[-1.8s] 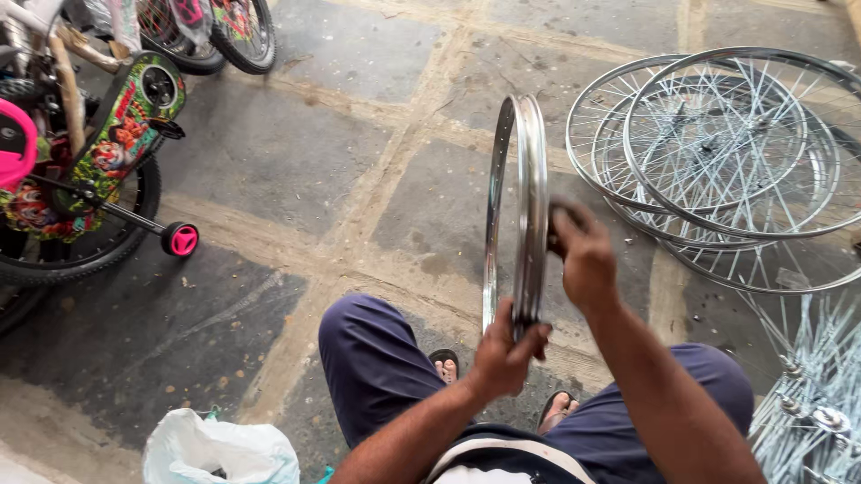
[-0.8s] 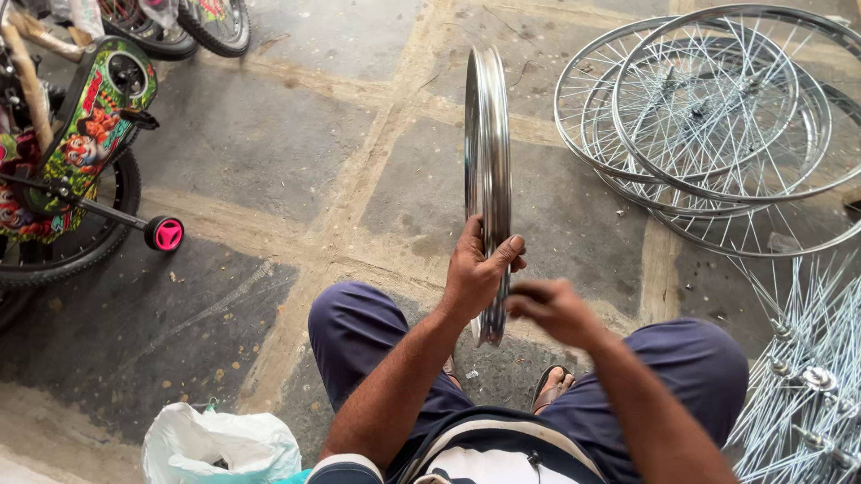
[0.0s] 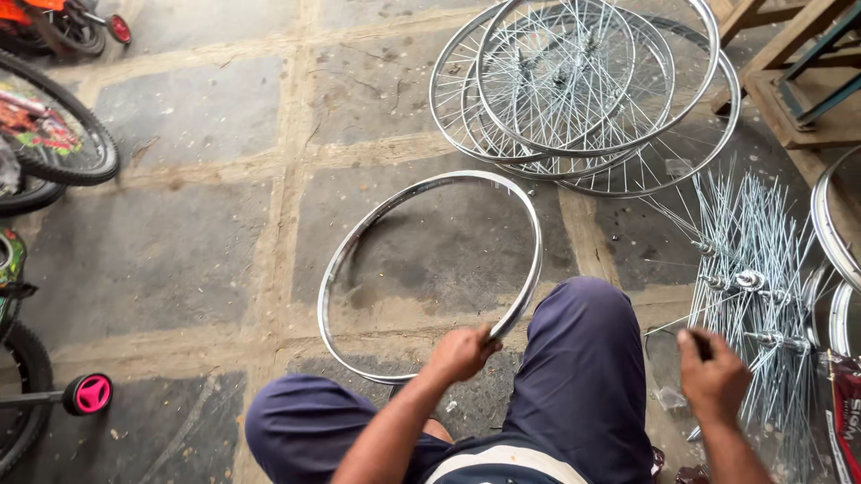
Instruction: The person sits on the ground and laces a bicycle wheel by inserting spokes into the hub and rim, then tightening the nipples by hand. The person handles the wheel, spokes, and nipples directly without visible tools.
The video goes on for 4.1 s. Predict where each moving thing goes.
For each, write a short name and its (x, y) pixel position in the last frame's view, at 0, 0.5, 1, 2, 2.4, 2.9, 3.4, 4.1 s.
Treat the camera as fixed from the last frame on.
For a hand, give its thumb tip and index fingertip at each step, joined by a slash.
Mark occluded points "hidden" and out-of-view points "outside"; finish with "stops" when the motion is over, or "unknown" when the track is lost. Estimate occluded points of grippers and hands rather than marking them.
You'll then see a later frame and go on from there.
bare chrome bicycle rim: (430, 276) (433, 273) (441, 262) (457, 242) (437, 259) stops
wheel hub with loose spokes: (780, 342) (780, 342) (780, 342) (849, 359) outside outside (560, 130) (504, 208)
left hand: (499, 344)/(483, 341) (470, 370)/(472, 368) (463, 374)/(457, 363) (464, 354)/(455, 343) (463, 331)/(455, 322) (524, 278)/(520, 263) (480, 211)/(566, 175) (390, 162)/(333, 160)
right hand: (683, 336)/(690, 335) (639, 448)/(639, 441) (678, 429)/(692, 432) (783, 432)/(845, 442) (851, 431)/outside (838, 241)/outside (614, 191)/(627, 98) (539, 259)/(488, 248)

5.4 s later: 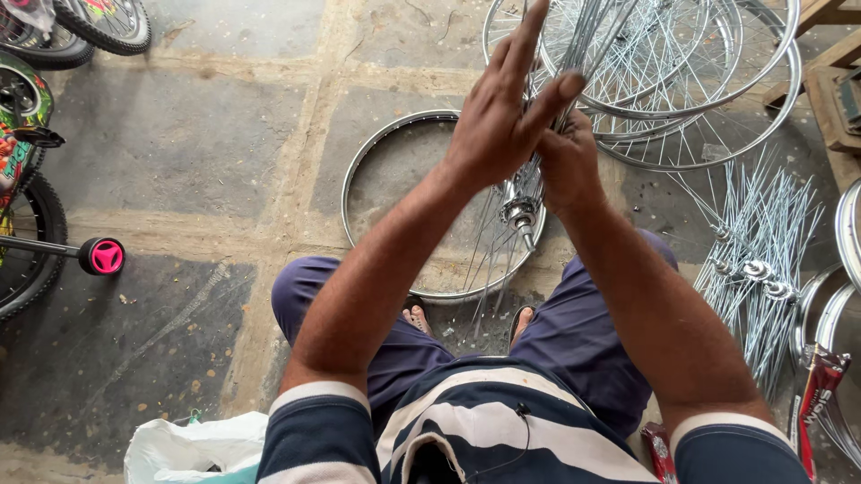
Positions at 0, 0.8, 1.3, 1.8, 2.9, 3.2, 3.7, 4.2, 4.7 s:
wheel hub with loose spokes: (522, 202) (549, 162) (519, 221) (527, 250) (480, 223) (471, 210) (466, 202) (450, 204) (469, 194)
left hand: (570, 98)/(536, 9) (437, 204)/(438, 197) (466, 170)/(473, 141) (460, 171)/(521, 200) (527, 110)/(503, 98) (512, 73)/(499, 78) (456, 49)/(453, 73) (405, 75)/(407, 98) (453, 70)/(453, 96)
right hand: (523, 126)/(524, 114) (594, 104)/(599, 81) (561, 207)/(557, 185) (576, 237)/(566, 220) (496, 184)/(505, 143) (505, 234)/(518, 163) (444, 280)/(443, 235) (429, 277)/(451, 246) (447, 238)/(455, 223)

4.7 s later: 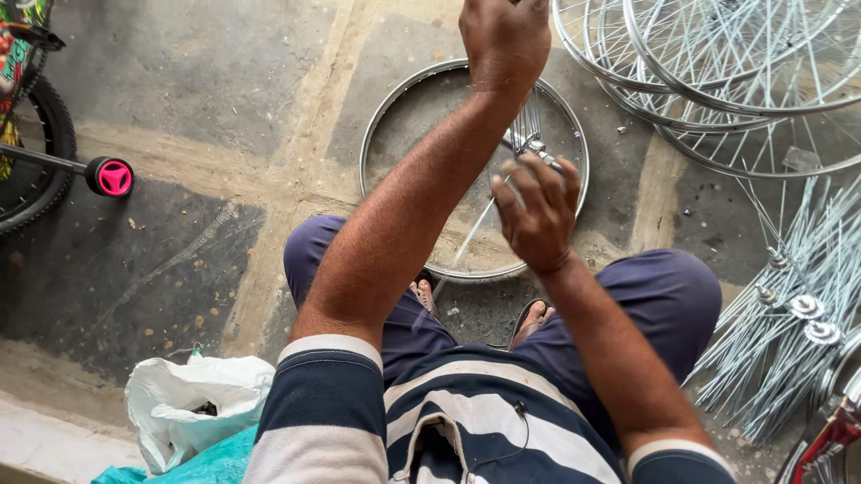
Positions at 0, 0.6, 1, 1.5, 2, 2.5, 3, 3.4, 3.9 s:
wheel hub with loose spokes: (527, 142) (560, 137) (557, 141) (551, 153) (465, 177) (475, 206) (483, 204) (474, 208) (476, 218)
left hand: outside/(537, 12) (711, 39)/outside outside outside (445, 29)/(436, 29) (470, 145)/(456, 144) (480, 270)/(456, 244) (473, 271)/(473, 264) (471, 276)/(470, 270)
right hand: (493, 192)/(506, 176) (576, 122)/(580, 126) (624, 114)/(632, 93) (525, 224)/(508, 154) (469, 277)/(474, 280) (487, 289)/(498, 296) (464, 294)/(469, 294) (464, 323)/(463, 315) (472, 241)/(470, 243)

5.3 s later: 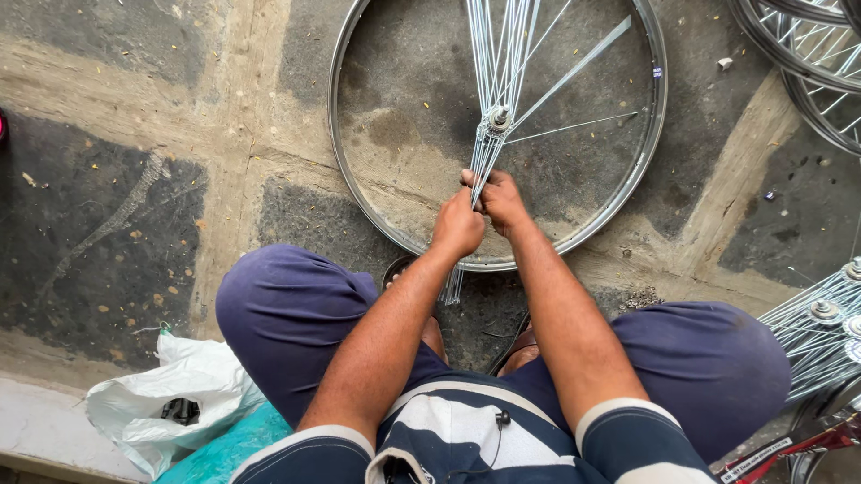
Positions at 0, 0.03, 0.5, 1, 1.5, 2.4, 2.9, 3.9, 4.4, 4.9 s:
wheel hub with loose spokes: (496, 121) (496, 122) (496, 118) (501, 117) (500, 113) (487, 107) (492, 117) (485, 111) (489, 112) (476, 112)
left hand: (472, 210)/(473, 204) (472, 213)/(471, 204) (481, 214)/(477, 203) (491, 210)/(482, 203) (494, 199)/(489, 183) (481, 190)/(473, 176) (462, 119)/(457, 110) (479, 177)/(485, 194) (445, 202)/(431, 191) (486, 214)/(492, 225)
right hand: (466, 173)/(473, 175) (465, 172)/(470, 176) (473, 169)/(471, 159) (528, 103)/(527, 111) (498, 150)/(497, 142) (502, 144)/(523, 129) (476, 159)/(483, 161) (491, 138)/(477, 153) (503, 137)/(481, 160) (489, 160)/(469, 169)

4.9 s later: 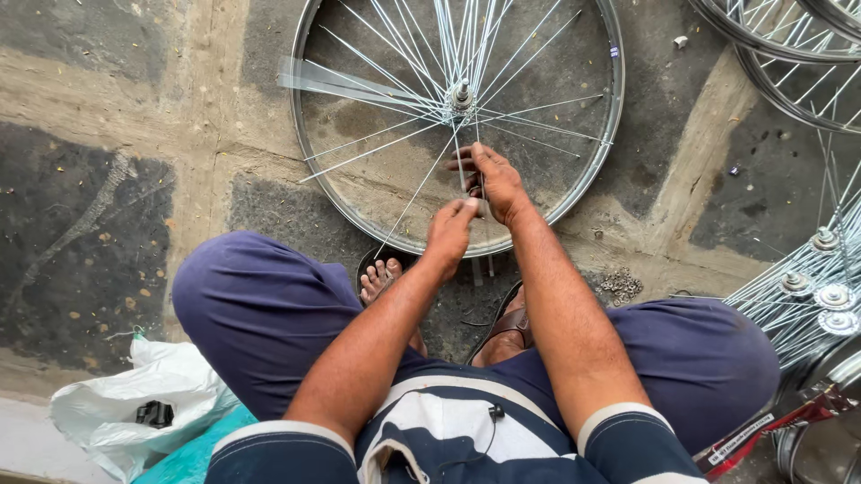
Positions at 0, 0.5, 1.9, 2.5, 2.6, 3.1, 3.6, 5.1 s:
bare chrome bicycle rim: (457, 87) (463, 128) (484, 74) stops
wheel hub with loose spokes: (460, 100) (491, 86) stops
left hand: (475, 200)/(481, 211) (512, 204)/(489, 167) (528, 218)/(520, 175) (536, 222)/(530, 192) (536, 222)/(531, 192) (537, 222)/(530, 192) (536, 222)/(528, 191) (550, 207)/(524, 152)
right hand: (476, 144)/(456, 156) (573, 188)/(590, 190) (597, 332)/(601, 331) (627, 288)/(630, 287) (625, 287)/(628, 286) (626, 288)/(630, 291) (629, 291)/(632, 291) (633, 275)/(630, 280)

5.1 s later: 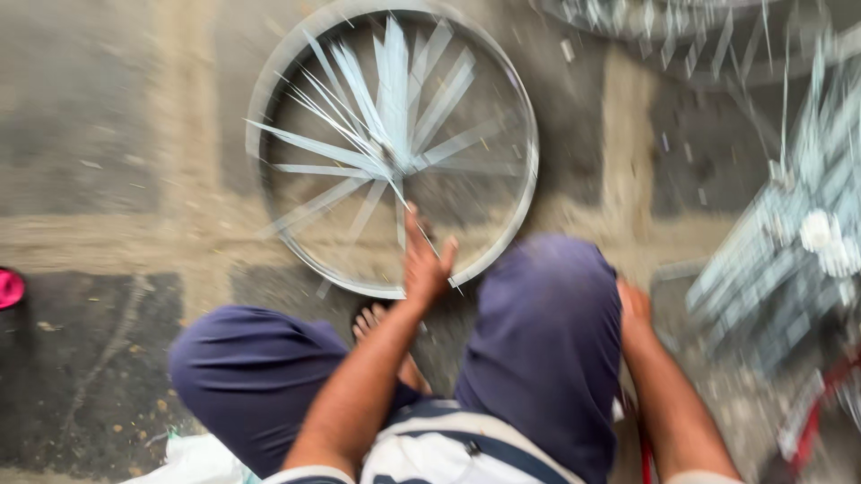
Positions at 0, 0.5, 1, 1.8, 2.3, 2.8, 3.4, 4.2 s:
bare chrome bicycle rim: (393, 148) (393, 148) (393, 148) (393, 148) (373, 196) (364, 199) (351, 200) (338, 201)
wheel hub with loose spokes: (396, 161) (396, 161) (396, 161) (358, 180) (369, 177) (356, 183) (343, 184) (340, 178)
small metal spoke nipple: hidden hidden hidden hidden (474, 244) (478, 267) (466, 257) (467, 260)
left hand: (453, 242)/(406, 204) (446, 226)/(388, 197) (437, 216)/(426, 210) (417, 214)/(415, 225) (455, 239)/(459, 241) (456, 234)/(460, 248) (453, 239)/(456, 252) (465, 243)/(459, 247)
right hand: (598, 281)/(602, 287) (712, 221)/(707, 225) (500, 209)/(503, 199) (486, 228)/(494, 236) (474, 239)/(477, 244) (479, 266)/(481, 258) (466, 256)/(478, 251) (466, 256)/(469, 252)

